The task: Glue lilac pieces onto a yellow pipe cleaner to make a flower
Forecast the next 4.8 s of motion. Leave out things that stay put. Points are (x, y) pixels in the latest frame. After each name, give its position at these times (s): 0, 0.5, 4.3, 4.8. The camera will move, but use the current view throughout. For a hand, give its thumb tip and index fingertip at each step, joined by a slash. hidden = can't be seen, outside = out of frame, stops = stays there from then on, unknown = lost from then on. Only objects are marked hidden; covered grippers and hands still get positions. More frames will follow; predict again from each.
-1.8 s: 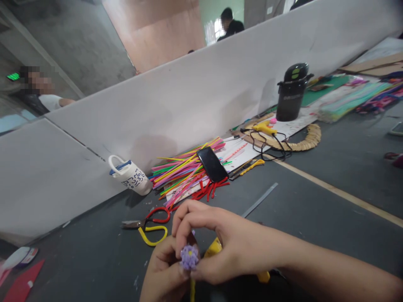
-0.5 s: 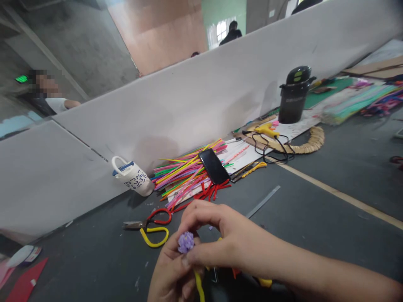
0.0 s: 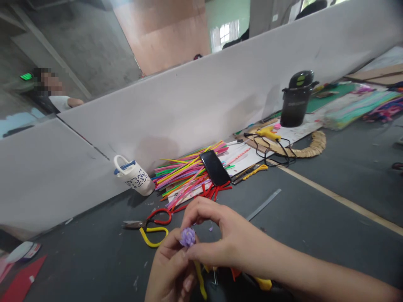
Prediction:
yellow pipe cleaner with lilac flower head: (190, 243) (168, 242) (161, 233) (161, 233)
left hand: (194, 246)/(193, 241) (172, 245)/(175, 242) (165, 233)/(162, 238) (163, 234)/(162, 236)
right hand: (191, 252)/(184, 238) (189, 249)/(191, 251) unknown

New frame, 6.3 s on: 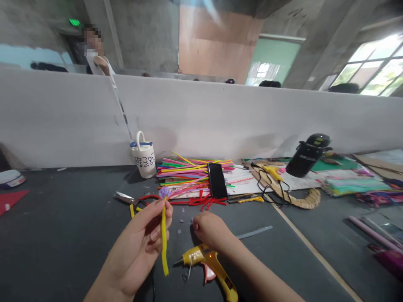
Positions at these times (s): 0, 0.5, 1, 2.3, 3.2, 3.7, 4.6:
yellow pipe cleaner with lilac flower head: (164, 204) (183, 212) (197, 220) (196, 224) stops
small lilac piece: (192, 221) (199, 218) (207, 221) (206, 220) hidden hidden hidden
left hand: (163, 204)/(168, 208) (186, 211)/(188, 214) (201, 221)/(202, 216) (198, 227)/(201, 223) (198, 231)/(201, 223) (198, 229)/(201, 223) (201, 228)/(200, 232)
right hand: (190, 229)/(190, 221) (199, 216)/(193, 216) (207, 229)/(205, 218) (203, 221)/(203, 228) (203, 222)/(202, 228) (206, 221)/(203, 221) (205, 225)/(204, 230)

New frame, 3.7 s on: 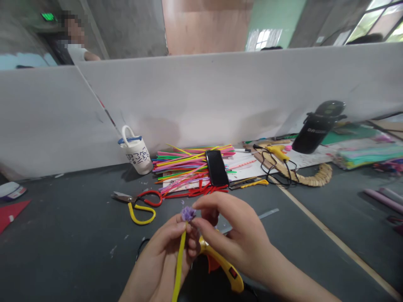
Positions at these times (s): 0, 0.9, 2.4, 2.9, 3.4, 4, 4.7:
yellow pipe cleaner with lilac flower head: (186, 221) (186, 222) (187, 239) (190, 241) (189, 246) (194, 256) (196, 253)
left hand: (190, 226)/(191, 219) (191, 226)/(190, 230) (194, 240)/(189, 242) (194, 240)/(192, 246) (194, 245)/(195, 243) (200, 253)/(192, 258) (200, 254)/(193, 251)
right hand: (196, 218)/(192, 218) (194, 223)/(195, 227) (195, 247)/(196, 242) (195, 250)/(190, 244) (198, 255)/(188, 247) (196, 261)/(197, 263) (196, 261)/(197, 259)

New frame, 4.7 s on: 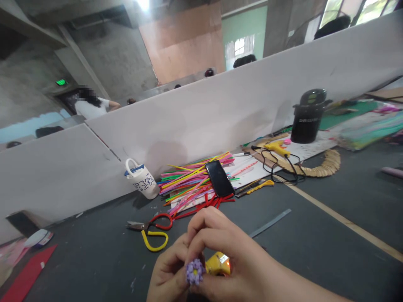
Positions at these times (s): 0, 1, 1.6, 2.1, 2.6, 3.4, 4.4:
yellow pipe cleaner with lilac flower head: (195, 273) (191, 248) (188, 238) (195, 238) (195, 255) (172, 220) (158, 284)
yellow hot glue gun with orange trigger: (219, 265) (219, 265) (219, 265) (219, 265) (219, 265) (219, 265) (228, 298)
left hand: (196, 273)/(194, 272) (179, 254)/(187, 258) (191, 251)/(184, 261) (189, 253)/(192, 263) (187, 262)/(189, 261) (176, 224)/(178, 224) (166, 298)/(173, 282)
right hand: (198, 281)/(193, 278) (184, 266)/(186, 250) (191, 261)/(186, 234) (196, 251)/(190, 236) (201, 263)/(192, 256) (186, 242)/(194, 243) (220, 281)/(238, 290)

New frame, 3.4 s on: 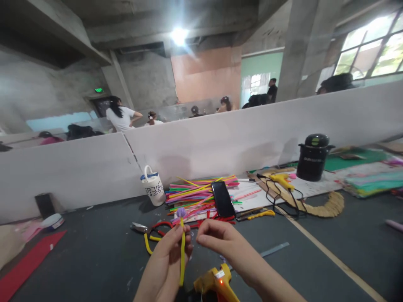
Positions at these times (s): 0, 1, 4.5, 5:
yellow pipe cleaner with lilac flower head: (182, 223) (176, 259) (164, 239) (162, 228)
yellow hot glue gun with orange trigger: (217, 282) outside (210, 263) (208, 277)
left hand: (184, 227)/(186, 228) (183, 265)/(184, 263) (170, 243)/(167, 242) (163, 228)/(163, 230)
right hand: (195, 238)/(199, 242) (214, 288)/(229, 300) (211, 263)/(216, 266) (215, 287)/outside

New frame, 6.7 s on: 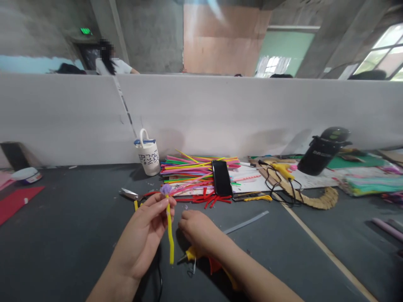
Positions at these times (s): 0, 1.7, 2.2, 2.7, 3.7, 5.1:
yellow pipe cleaner with lilac flower head: (167, 199) hidden hidden (195, 225) (195, 224) (196, 232)
small lilac piece: hidden hidden hidden (200, 230) (200, 221) hidden

